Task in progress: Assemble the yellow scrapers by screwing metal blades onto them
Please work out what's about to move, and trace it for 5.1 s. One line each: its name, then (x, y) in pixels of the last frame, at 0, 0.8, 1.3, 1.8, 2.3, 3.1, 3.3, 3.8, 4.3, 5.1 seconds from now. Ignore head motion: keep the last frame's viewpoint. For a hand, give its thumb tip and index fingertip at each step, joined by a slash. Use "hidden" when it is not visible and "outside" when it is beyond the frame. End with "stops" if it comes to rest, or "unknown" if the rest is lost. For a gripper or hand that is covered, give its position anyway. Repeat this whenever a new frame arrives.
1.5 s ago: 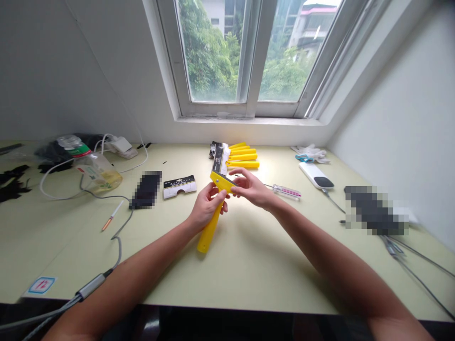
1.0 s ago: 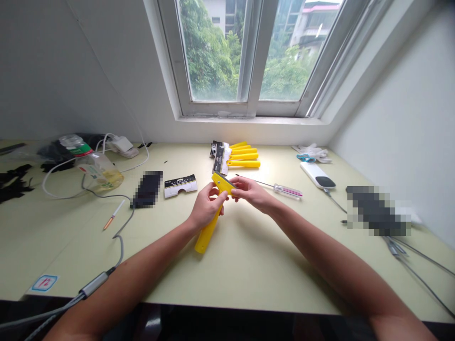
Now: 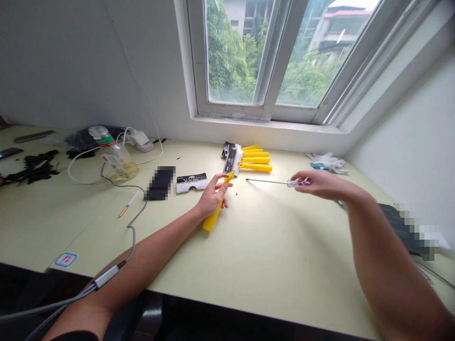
yellow scraper with metal blade: (220, 200) (220, 196) (220, 195) (218, 194) (219, 196) (229, 207) (229, 209) (230, 209) (226, 203) (223, 202)
screwdriver with clear purple handle: (286, 183) (283, 175) (282, 172) (283, 170) (264, 183) (277, 185) (277, 185) (277, 185) (271, 184) (279, 184)
small metal screw: (237, 194) (237, 194) (237, 194) (237, 194) (237, 194) (244, 186) (244, 186) hidden hidden hidden
left hand: (231, 184)/(229, 179) (226, 180)/(224, 177) (227, 180)/(224, 177) (224, 178)/(219, 174) (226, 180)/(221, 176) (239, 190)/(236, 185) (241, 191)/(238, 187) (240, 194)/(239, 191) (235, 188)/(234, 184) (230, 185)/(228, 180)
right hand: (296, 189)/(292, 185) (293, 180)/(287, 175) (295, 179)/(293, 166) (297, 165)/(294, 169) (263, 185)/(262, 185) (245, 184)/(246, 184) (244, 187)/(246, 184) (243, 186)/(246, 182) (268, 185)/(270, 181) (282, 190)/(281, 189)

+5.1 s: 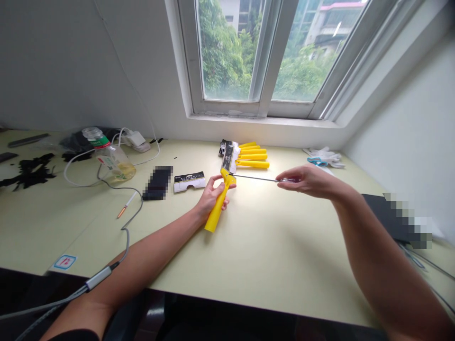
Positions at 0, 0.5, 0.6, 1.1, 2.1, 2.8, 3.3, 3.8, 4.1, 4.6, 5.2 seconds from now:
screwdriver with clear purple handle: (275, 180) (274, 180) (274, 181) (271, 179) (264, 165) stops
left hand: (227, 182)/(225, 177) (227, 182)/(225, 179) (227, 182)/(224, 179) (225, 180)/(221, 177) (219, 177)/(214, 175) (218, 175)/(213, 173) (217, 175)/(213, 173) (220, 178)/(216, 176) stops
right hand: (278, 185)/(277, 185) (277, 186)/(275, 184) (276, 188)/(272, 183) (271, 184)/(267, 179) (282, 160)/(284, 152) (287, 156)/(287, 158) (284, 158)/(286, 157) (286, 157)/(287, 158) (285, 159)/(285, 156) stops

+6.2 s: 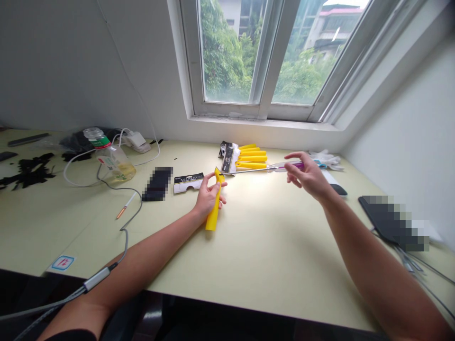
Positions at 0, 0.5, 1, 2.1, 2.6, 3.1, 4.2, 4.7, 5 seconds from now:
yellow scraper with metal blade: (215, 199) (215, 198) (219, 199) (235, 196) (254, 175) (284, 158) (303, 180) (264, 176) (253, 181)
screwdriver with clear purple handle: (267, 169) (267, 169) (262, 194) (272, 203) stops
black and white cardboard sleeve: (188, 183) (188, 183) (188, 183) (188, 183) (196, 179) (230, 184) (241, 197) (237, 199) (238, 203)
left hand: (223, 181)/(217, 175) (219, 180)/(214, 174) (221, 184)/(215, 173) (224, 184)/(225, 180) (208, 186)/(201, 171) (239, 207)/(245, 190) (244, 219)/(248, 208) (247, 218)/(251, 210) (247, 221)/(251, 205)
right hand: (284, 164)/(285, 158) (287, 165)/(284, 162) (282, 202)/(278, 198) (231, 207)/(227, 199) (254, 176)/(251, 177) (283, 158)/(282, 156) (266, 185)/(280, 177) (250, 182)/(259, 174) (244, 185)/(247, 179)

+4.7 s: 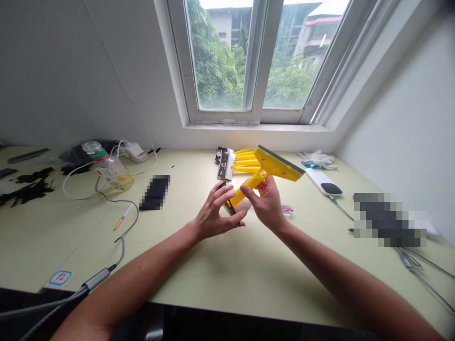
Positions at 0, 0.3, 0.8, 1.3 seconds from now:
yellow scraper with metal blade: (256, 179) (246, 185) (249, 181) (227, 210)
left hand: (242, 222)/(245, 214) (243, 225)/(245, 209) (237, 215)/(243, 205) (230, 209)/(239, 204)
right hand: (242, 186)/(252, 178) (238, 189)/(241, 183) (246, 180)/(245, 181) (236, 196)/(229, 193)

